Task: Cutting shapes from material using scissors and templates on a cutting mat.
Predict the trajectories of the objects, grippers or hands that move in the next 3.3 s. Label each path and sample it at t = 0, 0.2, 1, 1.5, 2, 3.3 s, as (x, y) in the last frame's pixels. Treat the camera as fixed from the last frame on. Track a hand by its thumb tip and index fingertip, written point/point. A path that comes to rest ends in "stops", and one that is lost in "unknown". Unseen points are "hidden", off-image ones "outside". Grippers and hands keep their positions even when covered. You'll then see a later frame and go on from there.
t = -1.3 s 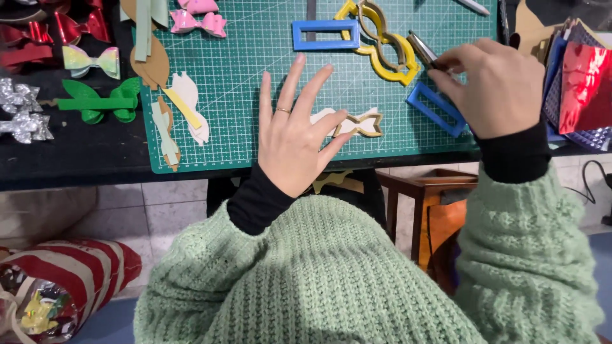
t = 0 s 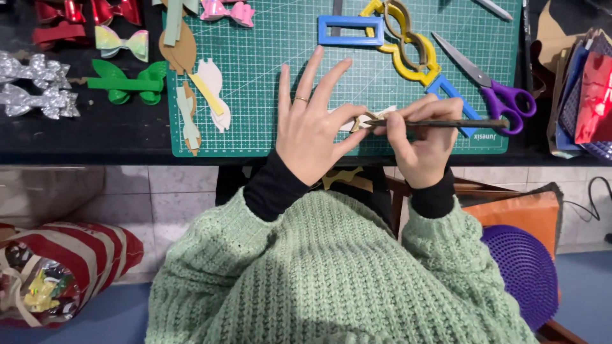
dark pencil: (438, 123) (433, 123) (423, 138) (437, 133) (440, 115) (429, 94)
right hand: (391, 114)/(419, 111) (388, 114)/(415, 113) (378, 121)/(400, 124) (397, 118)/(423, 120) (404, 107)/(426, 107) (385, 113)/(403, 103)

